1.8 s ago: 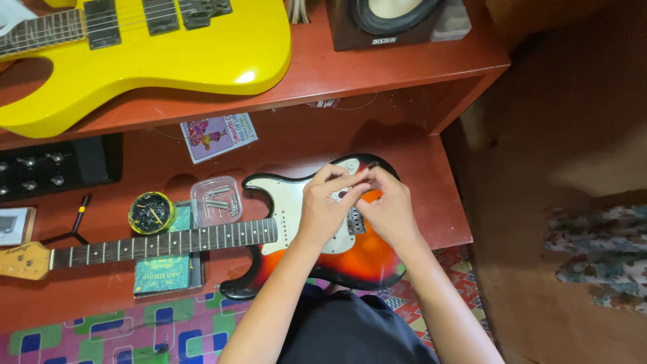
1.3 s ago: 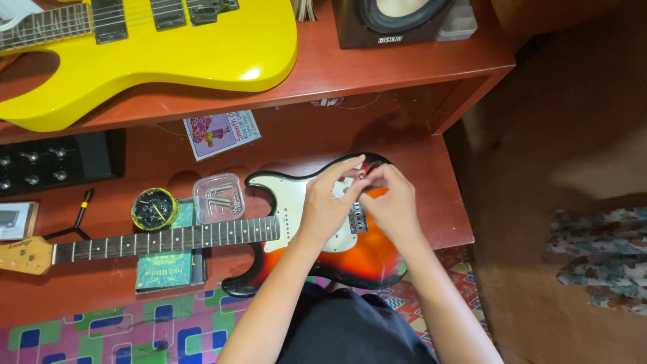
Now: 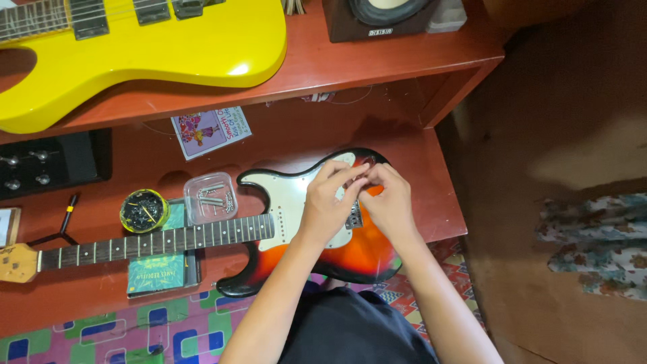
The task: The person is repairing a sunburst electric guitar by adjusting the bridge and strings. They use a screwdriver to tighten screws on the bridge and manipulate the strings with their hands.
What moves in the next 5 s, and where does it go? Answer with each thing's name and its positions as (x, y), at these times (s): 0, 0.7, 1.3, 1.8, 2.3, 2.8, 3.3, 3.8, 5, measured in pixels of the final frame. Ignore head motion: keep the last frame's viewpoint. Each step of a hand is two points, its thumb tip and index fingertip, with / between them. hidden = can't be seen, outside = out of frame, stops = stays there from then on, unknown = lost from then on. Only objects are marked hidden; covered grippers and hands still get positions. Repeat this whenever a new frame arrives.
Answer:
left hand: (362, 180)/(367, 165) (362, 181)/(364, 161) (361, 180)/(361, 164) (365, 186)/(366, 171) (367, 187)/(368, 169) (355, 180)/(361, 168) (363, 180)/(365, 167) (362, 183)/(361, 169) (367, 187)/(363, 178)

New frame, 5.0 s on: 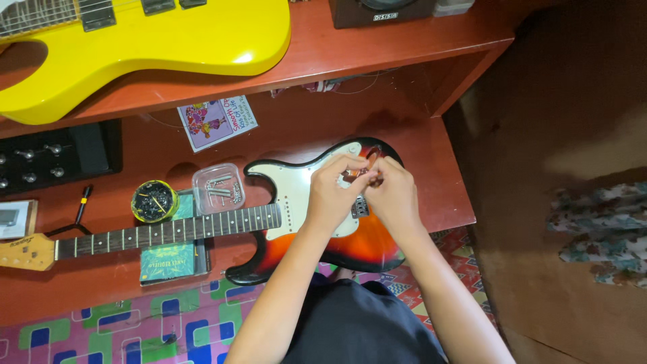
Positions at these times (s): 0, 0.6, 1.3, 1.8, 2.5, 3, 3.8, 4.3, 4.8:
small red-handled screwdriver: (360, 173) (356, 170) (358, 169) (319, 154) (310, 182) (315, 186) (323, 190) (318, 198) (271, 210)
left hand: (373, 173)/(369, 165) (361, 172)/(358, 164) (368, 171)/(368, 154) (322, 159)/(316, 137) (310, 185)/(303, 163) (309, 184)/(301, 166) (316, 187)/(306, 170) (312, 197)/(302, 177) (265, 204)/(253, 184)
right hand: (371, 173)/(374, 180) (361, 175)/(362, 173) (365, 177)/(361, 169) (373, 189)/(369, 182) (377, 196)/(367, 191) (390, 202)/(375, 190) (366, 207)/(366, 202) (367, 204)/(368, 197) (371, 204)/(377, 198)

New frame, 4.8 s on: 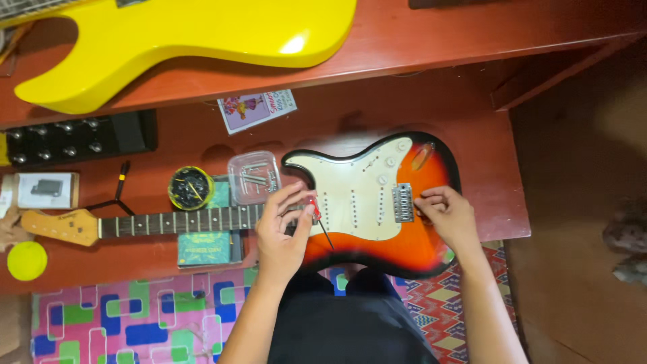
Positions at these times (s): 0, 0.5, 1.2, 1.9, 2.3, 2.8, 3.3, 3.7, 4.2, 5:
small red-handled screwdriver: (316, 214) (181, 194) (185, 208) (251, 220) (290, 228) (359, 221) (352, 225) (347, 220) (405, 202) (437, 200)
small silver screw: hidden hidden hidden hidden (324, 222) (370, 213) hidden hidden hidden (395, 203)
left hand: (310, 207)/(299, 185) (174, 193)/(173, 173) (180, 205)/(191, 192) (195, 207)/(217, 199) (321, 225)/(324, 221) (372, 217)/(374, 211) (363, 220)/(361, 211) (355, 213)/(361, 208) (422, 195)/(437, 188) (391, 208)/(392, 204)
right hand: (417, 203)/(423, 196) (274, 191)/(274, 185) (258, 186)/(267, 186) (239, 190)/(251, 185) (326, 225)/(326, 214) (403, 203)/(403, 199) (396, 207)/(397, 203) (394, 211)/(396, 205) (401, 232)/(395, 222) (437, 202)/(431, 196)

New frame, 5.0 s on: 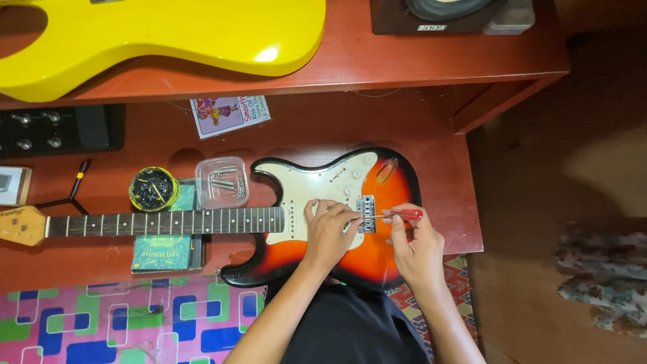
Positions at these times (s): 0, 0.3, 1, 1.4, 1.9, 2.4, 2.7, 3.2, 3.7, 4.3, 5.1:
small red-handled screwdriver: (400, 214) (397, 215) (381, 214) (378, 211) (378, 206) (375, 205) (374, 203) (374, 206) (378, 203) (374, 202) (397, 210)
left hand: (359, 222)/(360, 218) (358, 222)/(360, 220) (357, 221)/(358, 218) (394, 220)/(395, 199) (381, 211)/(387, 197) (377, 207)/(382, 195) (378, 209)/(380, 195) (380, 210)/(384, 201) (383, 209)/(387, 193) (381, 208)/(382, 192) (396, 215)/(398, 204)
right hand: (400, 217)/(395, 211) (397, 217)/(392, 212) (375, 220)/(376, 218) (384, 221)/(385, 219) (380, 214)/(378, 212) (377, 210)/(375, 200) (377, 207)/(380, 202) (376, 211)/(380, 203) (385, 216)/(382, 201) (378, 212)/(380, 201) (382, 217)/(387, 202)

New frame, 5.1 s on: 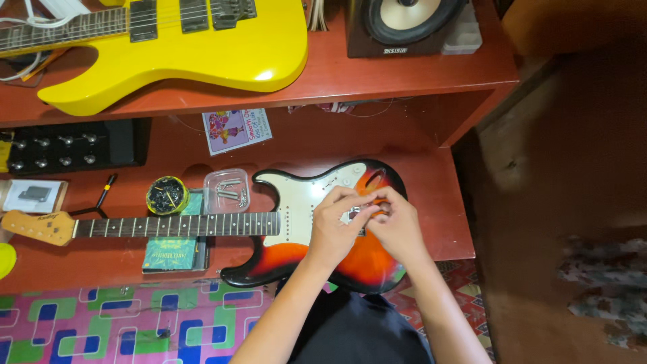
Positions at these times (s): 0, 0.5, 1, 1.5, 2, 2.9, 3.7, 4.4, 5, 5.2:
small red-handled screwdriver: (378, 206) (368, 201) (361, 202) (357, 201) (359, 196) (356, 197) (371, 203) (363, 197) (365, 201) (363, 203)
left hand: (374, 207)/(374, 197) (369, 207)/(374, 189) (358, 205)/(365, 186) (354, 203)/(360, 191) (357, 200)/(362, 190) (355, 198)/(361, 172) (376, 210)/(377, 191) (366, 200)/(368, 184) (367, 205)/(369, 185) (372, 206)/(371, 188)
right hand: (368, 216)/(372, 202) (370, 215)/(366, 203) (365, 216)/(370, 201) (362, 212)/(362, 202) (361, 209)/(365, 193) (358, 209)/(365, 203) (374, 218)/(374, 201) (368, 202)/(375, 206) (371, 214)/(366, 202) (372, 209)/(371, 207)

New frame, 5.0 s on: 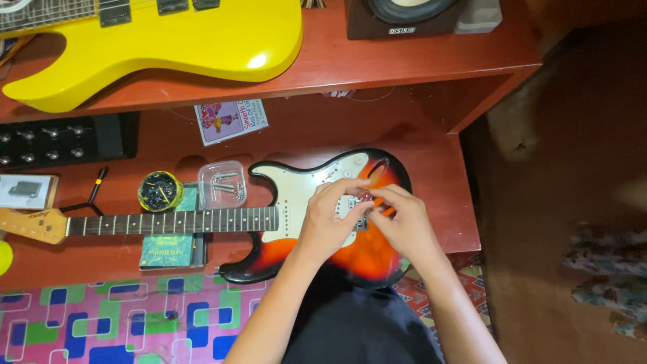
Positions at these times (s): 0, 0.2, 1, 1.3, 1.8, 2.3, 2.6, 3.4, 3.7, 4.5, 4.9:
small red-handled screwdriver: (366, 199) (365, 201) (367, 202) (364, 198) (355, 195) (364, 198) (366, 203) (361, 207) (365, 203) (352, 206) (363, 212)
left hand: (369, 204)/(370, 184) (374, 206)/(373, 187) (373, 208)/(372, 195) (363, 207)/(360, 181) (349, 200)/(350, 189) (360, 209)/(364, 205) (358, 212)/(362, 210) (351, 217)/(354, 213) (349, 216)/(353, 213) (349, 222)/(355, 219) (353, 223)/(360, 220)
right hand: (372, 211)/(368, 199) (374, 206)/(373, 204) (370, 205)/(371, 201) (363, 207)/(359, 196) (367, 206)/(366, 201) (365, 195)/(376, 188) (384, 199)/(387, 204) (366, 198)/(394, 205) (377, 208)/(379, 198) (376, 203)/(370, 206) (365, 219)/(396, 215)

